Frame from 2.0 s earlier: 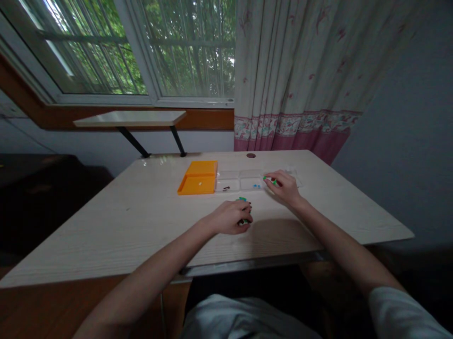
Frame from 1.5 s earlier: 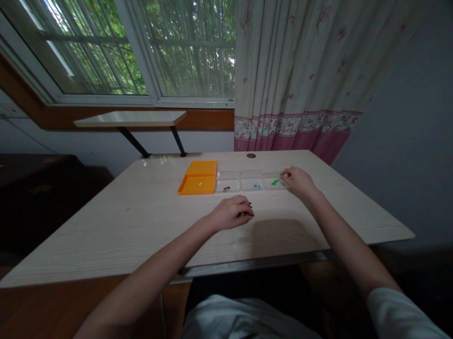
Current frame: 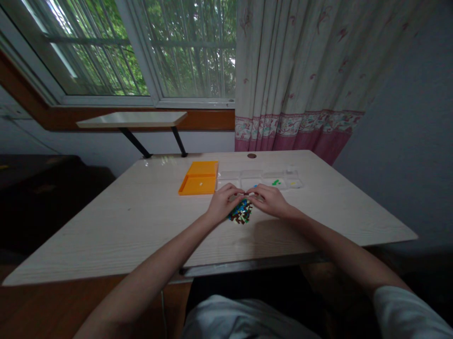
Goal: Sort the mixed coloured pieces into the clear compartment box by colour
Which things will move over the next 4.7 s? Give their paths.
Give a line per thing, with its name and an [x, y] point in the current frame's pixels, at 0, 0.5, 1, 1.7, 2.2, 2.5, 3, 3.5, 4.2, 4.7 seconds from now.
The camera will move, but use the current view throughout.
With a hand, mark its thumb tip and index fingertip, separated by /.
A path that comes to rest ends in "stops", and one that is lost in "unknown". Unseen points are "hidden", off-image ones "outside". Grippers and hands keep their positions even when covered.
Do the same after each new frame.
small dark brown piece: [246, 194] [235, 182] [222, 180] hidden hidden hidden hidden hidden hidden hidden
small white piece: hidden hidden hidden hidden [246, 199] [242, 194] [240, 190] [238, 191] [204, 180] [199, 188]
left hand: [243, 197]/[244, 193] [233, 186]/[234, 183] [221, 182]/[221, 181] [243, 201]/[244, 200] [246, 203]/[246, 200] [242, 198]/[242, 196] [238, 194]/[239, 190] [236, 192]/[237, 190] [205, 181]/[203, 181] [241, 202]/[243, 203]
right hand: [250, 199]/[248, 194] [254, 207]/[250, 208] [255, 207]/[251, 210] [253, 204]/[252, 204] [250, 202]/[249, 201] [252, 201]/[249, 201] [252, 203]/[248, 203] [253, 203]/[248, 202] [255, 203]/[249, 202] [250, 202]/[243, 199]

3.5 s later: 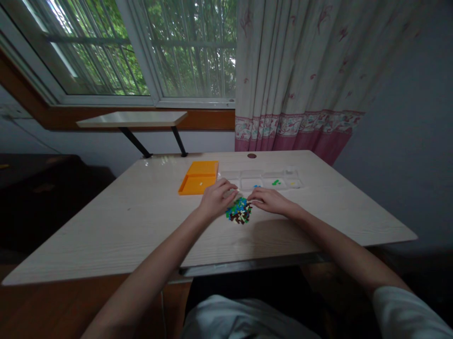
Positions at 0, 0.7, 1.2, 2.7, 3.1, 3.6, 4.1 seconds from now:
small white piece: [237, 190] [204, 179] [198, 188] stops
small blue piece: hidden hidden hidden [244, 198] [251, 187] [259, 177] [259, 178]
left hand: [236, 192]/[236, 189] [205, 180]/[202, 180] [241, 202]/[242, 202] [241, 200]/[240, 199] [236, 195]/[238, 193] [235, 198]/[239, 196] [234, 198]/[235, 199]
right hand: [253, 203]/[248, 202] [254, 203]/[249, 201] [250, 202]/[243, 199] [246, 201]/[245, 198] [254, 191]/[252, 188] [263, 182]/[261, 179] [263, 181]/[262, 179]

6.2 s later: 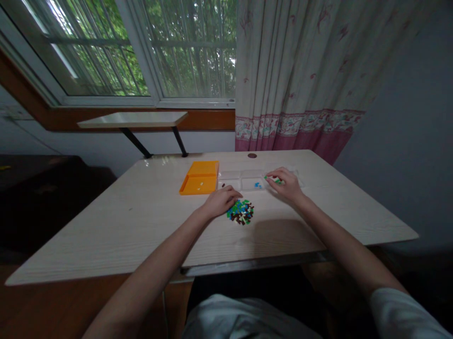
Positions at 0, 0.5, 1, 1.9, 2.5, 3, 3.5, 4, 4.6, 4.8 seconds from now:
small green piece: [267, 178] [282, 179] hidden hidden hidden hidden hidden hidden hidden hidden
small blue piece: hidden hidden [241, 197] [244, 196] [268, 177] [265, 180] [262, 183] hidden hidden hidden
small green piece: hidden hidden hidden hidden hidden hidden hidden [245, 196] [251, 192] [261, 183]
right hand: [269, 179]/[267, 177] [284, 180]/[283, 179] [272, 180]/[270, 180] [248, 199]/[245, 196] [270, 179]/[267, 177] [266, 183]/[263, 180] [264, 183]/[263, 182] [249, 199]/[246, 196] [254, 195]/[252, 194] [263, 185]/[261, 185]

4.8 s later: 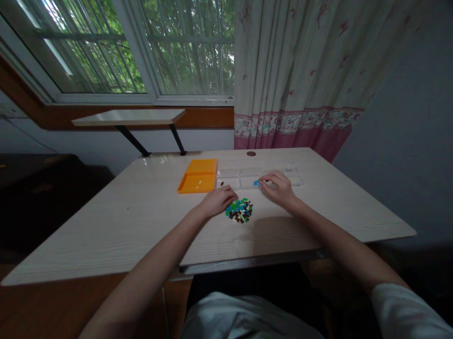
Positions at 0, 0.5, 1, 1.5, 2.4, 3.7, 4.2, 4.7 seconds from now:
small green piece: [260, 180] [266, 174] [273, 178] hidden hidden hidden hidden hidden
small green piece: hidden hidden hidden hidden [247, 191] [271, 177] hidden hidden
right hand: [262, 182]/[259, 182] [268, 176]/[265, 176] [274, 177]/[273, 177] [255, 188]/[253, 188] [249, 193]/[249, 193] [273, 178]/[271, 178] [256, 187]/[254, 187] [247, 196]/[245, 195]

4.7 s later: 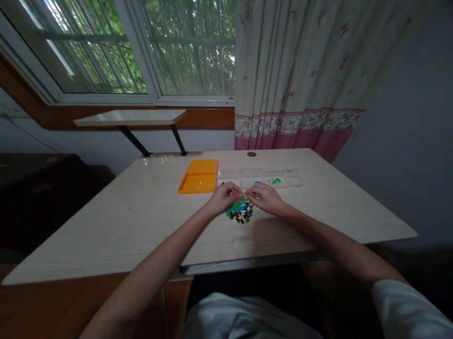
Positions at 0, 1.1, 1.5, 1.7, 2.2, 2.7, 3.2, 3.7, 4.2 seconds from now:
small yellow piece: [245, 195] [259, 185] [259, 184] [270, 176] [295, 176] hidden hidden hidden hidden
small blue piece: hidden hidden hidden hidden hidden [242, 195] [244, 197] [259, 181] [263, 180]
left hand: [242, 196]/[241, 195] [238, 201]/[240, 202] [239, 201]/[240, 203] [238, 197]/[239, 199] [237, 194]/[239, 193] [242, 197]/[241, 194] [244, 199]/[242, 197] [225, 200]/[225, 202] [223, 207]/[227, 208]
right hand: [248, 197]/[246, 196] [259, 185]/[258, 186] [259, 185]/[258, 185] [272, 177]/[271, 177] [297, 178]/[297, 178] [253, 195]/[250, 191] [249, 199]/[246, 198] [262, 183]/[260, 182] [264, 181]/[263, 180]

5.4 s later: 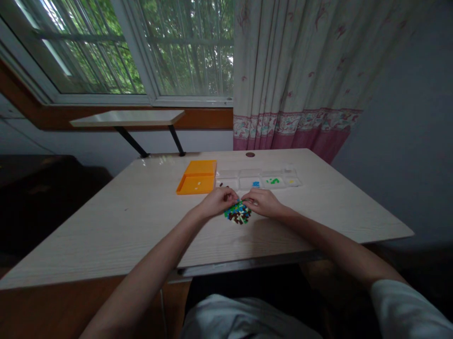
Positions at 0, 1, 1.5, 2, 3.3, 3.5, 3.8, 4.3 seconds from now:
small blue piece: [241, 200] [254, 184] [258, 180] hidden hidden hidden hidden hidden
small green piece: hidden hidden hidden hidden [255, 180] [257, 179] [258, 179] [278, 176]
right hand: [245, 203]/[243, 201] [257, 185]/[255, 185] [261, 180]/[260, 180] [264, 180]/[262, 181] [258, 183]/[256, 182] [261, 182]/[258, 180] [263, 181]/[260, 178] [281, 178]/[279, 177]

